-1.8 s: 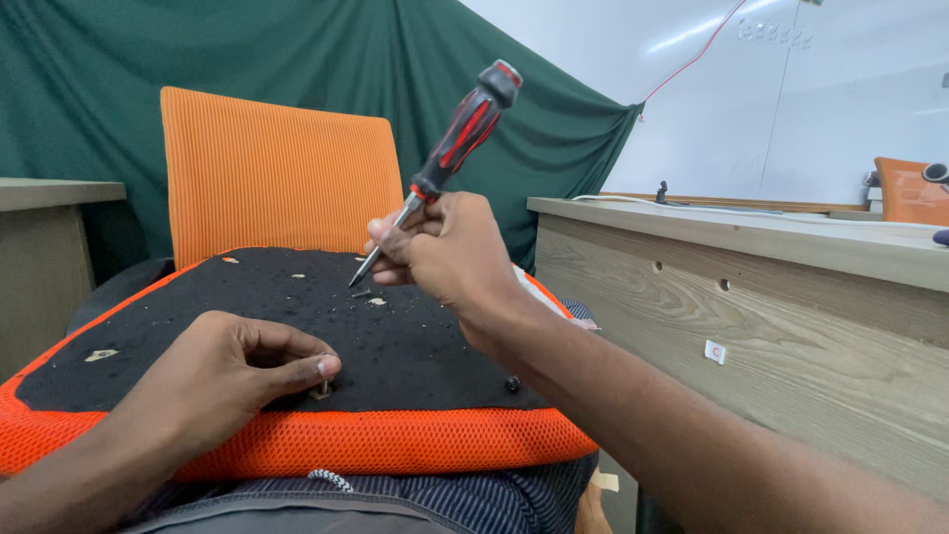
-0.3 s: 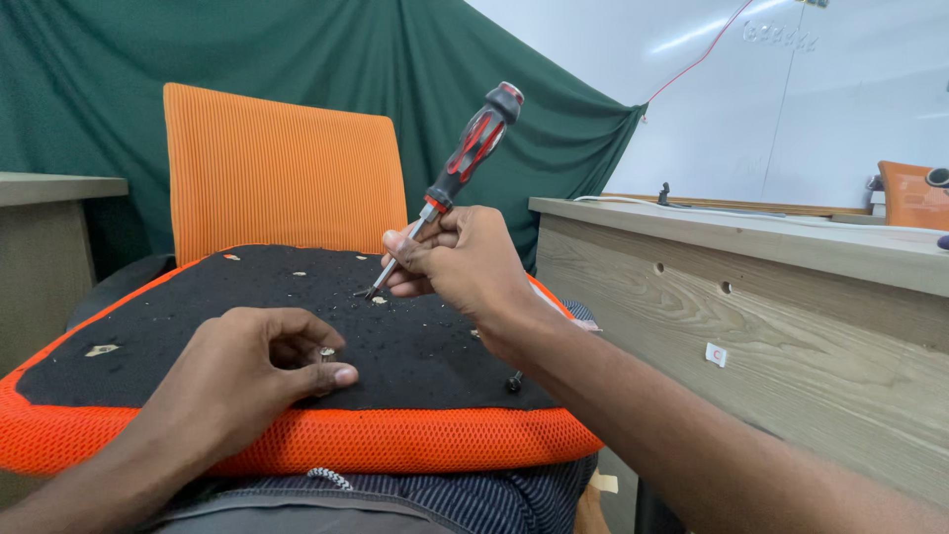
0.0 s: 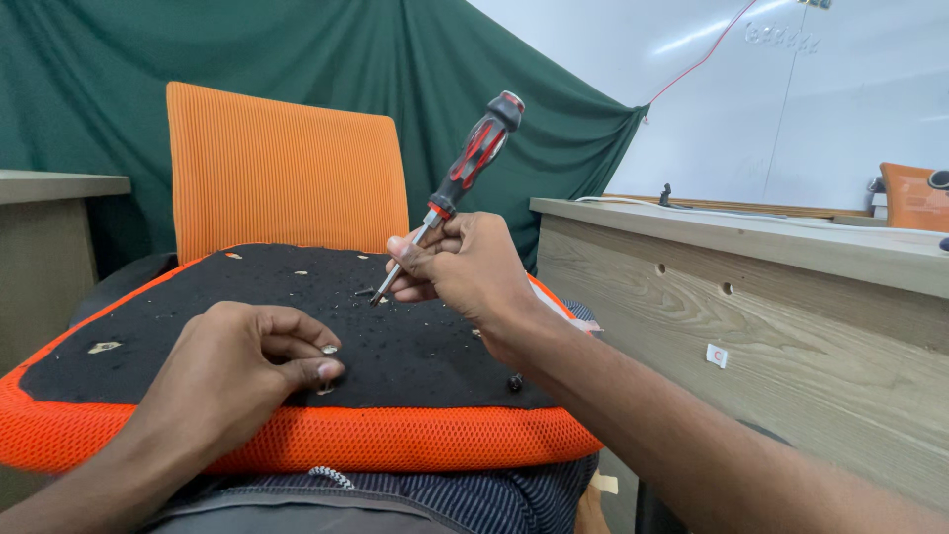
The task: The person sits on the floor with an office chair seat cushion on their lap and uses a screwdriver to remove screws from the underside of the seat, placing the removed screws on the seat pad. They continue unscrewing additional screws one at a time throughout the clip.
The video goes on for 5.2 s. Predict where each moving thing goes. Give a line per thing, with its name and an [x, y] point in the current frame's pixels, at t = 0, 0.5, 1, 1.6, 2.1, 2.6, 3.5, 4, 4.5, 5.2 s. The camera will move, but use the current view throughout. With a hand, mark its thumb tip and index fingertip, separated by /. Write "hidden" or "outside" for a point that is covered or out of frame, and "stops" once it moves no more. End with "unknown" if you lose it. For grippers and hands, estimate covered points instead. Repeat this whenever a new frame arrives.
red and black screwdriver: [448, 197] [448, 198] [448, 203] [446, 214] [464, 222] [469, 229] [567, 201] [562, 206] [553, 216] [470, 249]
silver screw: [328, 363] [325, 365] [325, 359] [316, 340] [236, 273] [273, 314] stops
black screw: [515, 383] [515, 383] [515, 383] [515, 383] [515, 383] [515, 383] [515, 383] hidden hidden [294, 359]
left hand: [328, 378]/[330, 359] [350, 369]/[365, 332] [352, 372]/[355, 351] [349, 362]/[333, 354] [223, 255]/[247, 268] [274, 296]/[274, 283] [527, 415]/[485, 375] [511, 405]/[563, 400] [459, 329]/[446, 326] [282, 367]/[288, 349]
right hand: [394, 239]/[400, 253] [396, 242]/[401, 253] [395, 247]/[403, 258] [395, 258]/[402, 265] [411, 253]/[414, 270] [416, 258]/[420, 275] [504, 221]/[504, 237] [502, 226]/[501, 240] [494, 234]/[493, 253] [423, 285]/[428, 299]

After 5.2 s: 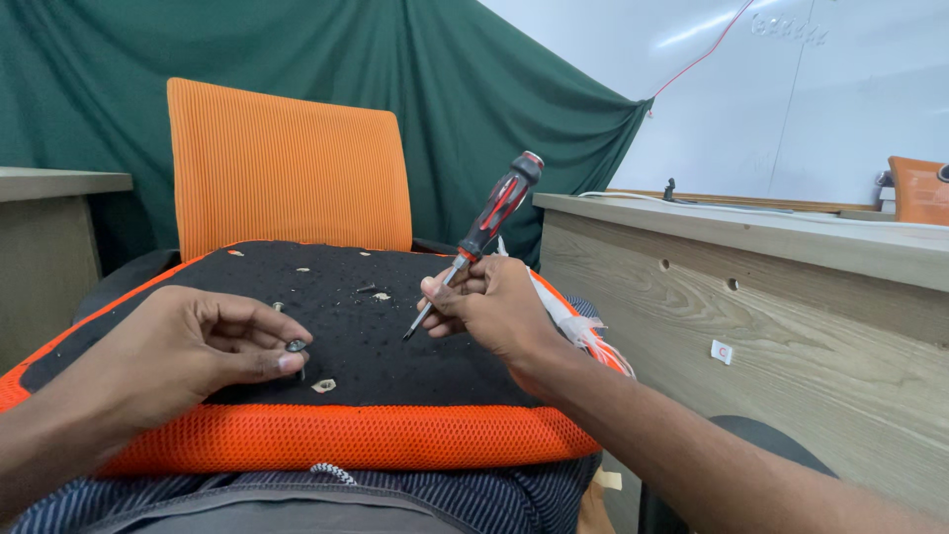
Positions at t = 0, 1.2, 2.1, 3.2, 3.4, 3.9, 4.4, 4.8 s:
red and black screwdriver: [473, 245] [416, 235] [402, 235] [360, 219] [360, 219] [352, 217] [363, 219] [373, 225]
black screw: [298, 355] [328, 363] stops
left hand: [286, 362]/[292, 345] [327, 381]/[323, 382] [323, 386]/[326, 380] [340, 381]/[330, 384] [336, 378]/[324, 387] stops
right hand: [426, 280]/[431, 295] [364, 277]/[375, 291] [346, 282]/[361, 285] [326, 282]/[345, 290] [327, 285]/[346, 291] [322, 290]/[342, 289] [333, 282]/[325, 291] [340, 275]/[340, 287]

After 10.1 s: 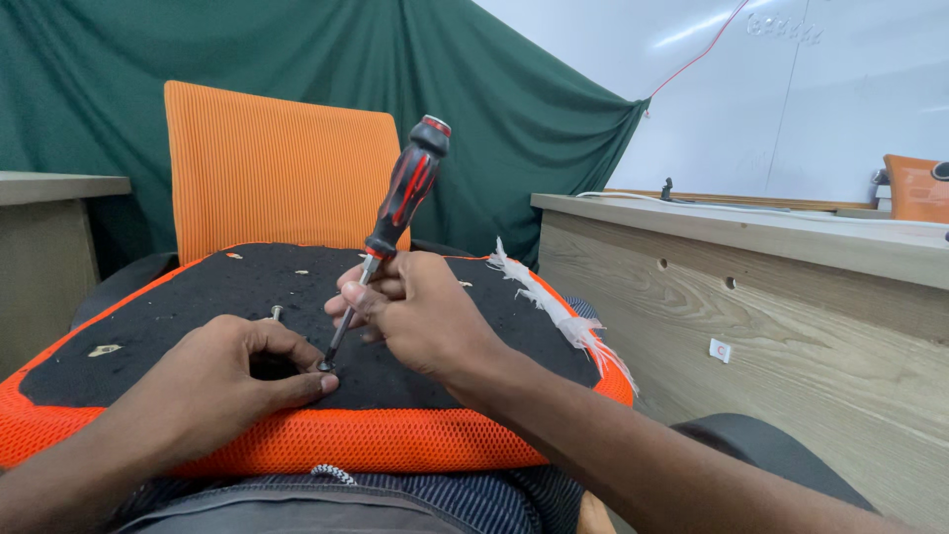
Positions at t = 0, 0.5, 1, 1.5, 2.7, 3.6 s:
red and black screwdriver: [383, 240] [373, 237] [365, 233] [369, 234] [374, 239] [359, 234]
right hand: [346, 283]/[345, 293] [330, 287]/[342, 306] [331, 298]/[352, 307] [328, 296]/[347, 306] [345, 289]/[344, 297] [321, 283]/[341, 305]

